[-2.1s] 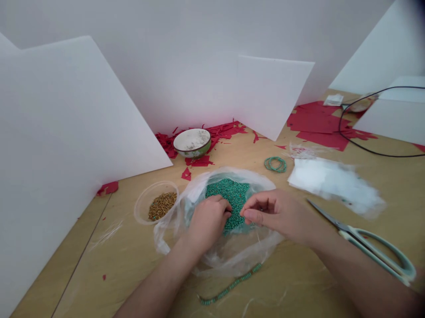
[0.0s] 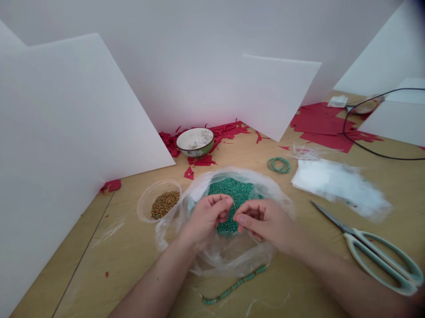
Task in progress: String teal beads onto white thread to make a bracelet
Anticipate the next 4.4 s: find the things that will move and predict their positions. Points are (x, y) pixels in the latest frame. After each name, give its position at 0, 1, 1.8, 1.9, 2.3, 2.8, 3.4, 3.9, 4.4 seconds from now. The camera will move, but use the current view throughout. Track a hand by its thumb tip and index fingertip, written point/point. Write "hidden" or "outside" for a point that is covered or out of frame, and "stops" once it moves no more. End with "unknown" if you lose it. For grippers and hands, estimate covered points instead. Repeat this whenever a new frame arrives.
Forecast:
white thread strung with teal beads: (235, 285) (236, 288) (255, 275) (262, 283) (264, 277) (262, 277) (257, 278) stops
left hand: (234, 199)/(231, 210) (249, 209)/(246, 215) (253, 234)/(250, 240) (251, 241)/(251, 245) (242, 212)/(240, 205) (219, 199)/(230, 198) (209, 199)/(228, 198) (211, 201)/(231, 200) (213, 201)/(232, 199)
right hand: (234, 217)/(237, 224) (248, 200)/(248, 204) (295, 169)/(297, 172) (285, 177)/(284, 182) (260, 195)/(258, 202) (249, 205)/(247, 208) (249, 209)/(242, 210) (249, 211)/(241, 211) (248, 213)/(241, 214)

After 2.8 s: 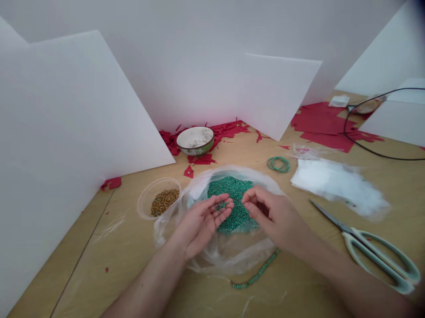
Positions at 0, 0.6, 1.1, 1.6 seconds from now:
left hand: (218, 197)/(228, 196) (208, 197)/(226, 196) (210, 198)/(229, 198) (211, 199)/(230, 197)

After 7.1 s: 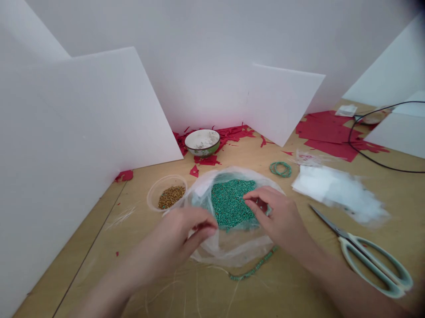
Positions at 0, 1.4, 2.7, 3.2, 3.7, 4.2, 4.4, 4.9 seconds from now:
left hand: (210, 233)/(211, 243) (236, 199)/(238, 202) (212, 191)/(229, 192) (216, 193)/(234, 195) (215, 192)/(230, 191) stops
right hand: (249, 201)/(244, 201) (244, 204)/(241, 206) (251, 204)/(244, 203) (249, 205)/(239, 198) (246, 209)/(236, 206) stops

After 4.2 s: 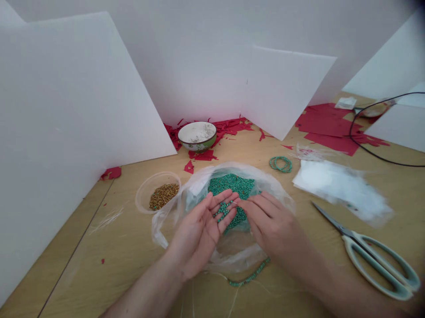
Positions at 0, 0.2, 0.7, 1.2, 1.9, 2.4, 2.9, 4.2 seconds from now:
white thread strung with teal beads: (252, 276) (252, 277) (252, 278) (251, 277) (251, 278) (251, 278) (250, 278) (248, 284)
right hand: (247, 211)/(237, 207) (246, 212)/(235, 204) (247, 211)/(237, 206) (248, 213)/(238, 210) (247, 215)/(238, 211) (246, 212)/(233, 205) (246, 215)/(235, 209) (248, 215)/(229, 208)

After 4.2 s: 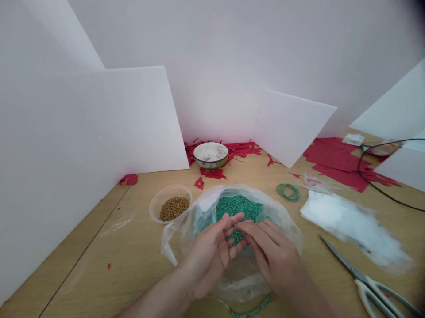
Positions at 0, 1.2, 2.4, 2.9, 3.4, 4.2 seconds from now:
left hand: (228, 214)/(243, 215) (245, 230)/(250, 229) (223, 209)/(241, 211) (221, 208)/(239, 209) (220, 207)/(237, 207) (238, 216)/(240, 217)
right hand: (256, 237)/(238, 228) (251, 236)/(243, 219) (256, 237)/(242, 230) (256, 234)/(241, 223) (256, 237)/(240, 231) (252, 232)/(253, 222)

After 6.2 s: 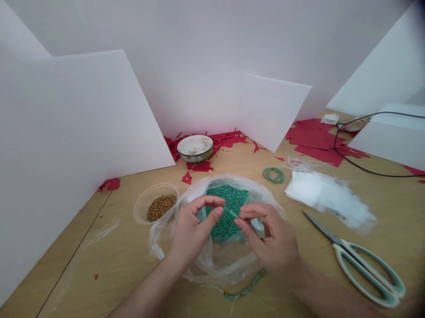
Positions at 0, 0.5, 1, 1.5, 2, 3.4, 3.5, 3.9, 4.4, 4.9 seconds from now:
white thread strung with teal beads: (246, 290) (246, 289) (247, 289) (247, 289) (247, 290) (246, 294) (250, 296) (256, 284) stops
left hand: (223, 208)/(225, 202) (225, 211)/(225, 217) (225, 212)/(224, 218) (229, 216)/(229, 221) (232, 220)/(230, 227) (218, 218)/(220, 228) (234, 226)/(235, 237) (234, 220)/(228, 212) (220, 219)/(222, 221) (230, 202)/(234, 204)
right hand: (240, 220)/(242, 211) (238, 221)/(238, 214) (241, 223)/(240, 222) (241, 224)/(240, 223) (238, 228)/(237, 223) (247, 221)/(232, 220) (249, 233)/(236, 237) (245, 210)/(242, 218) (250, 202)/(240, 199) (254, 194)/(246, 196)

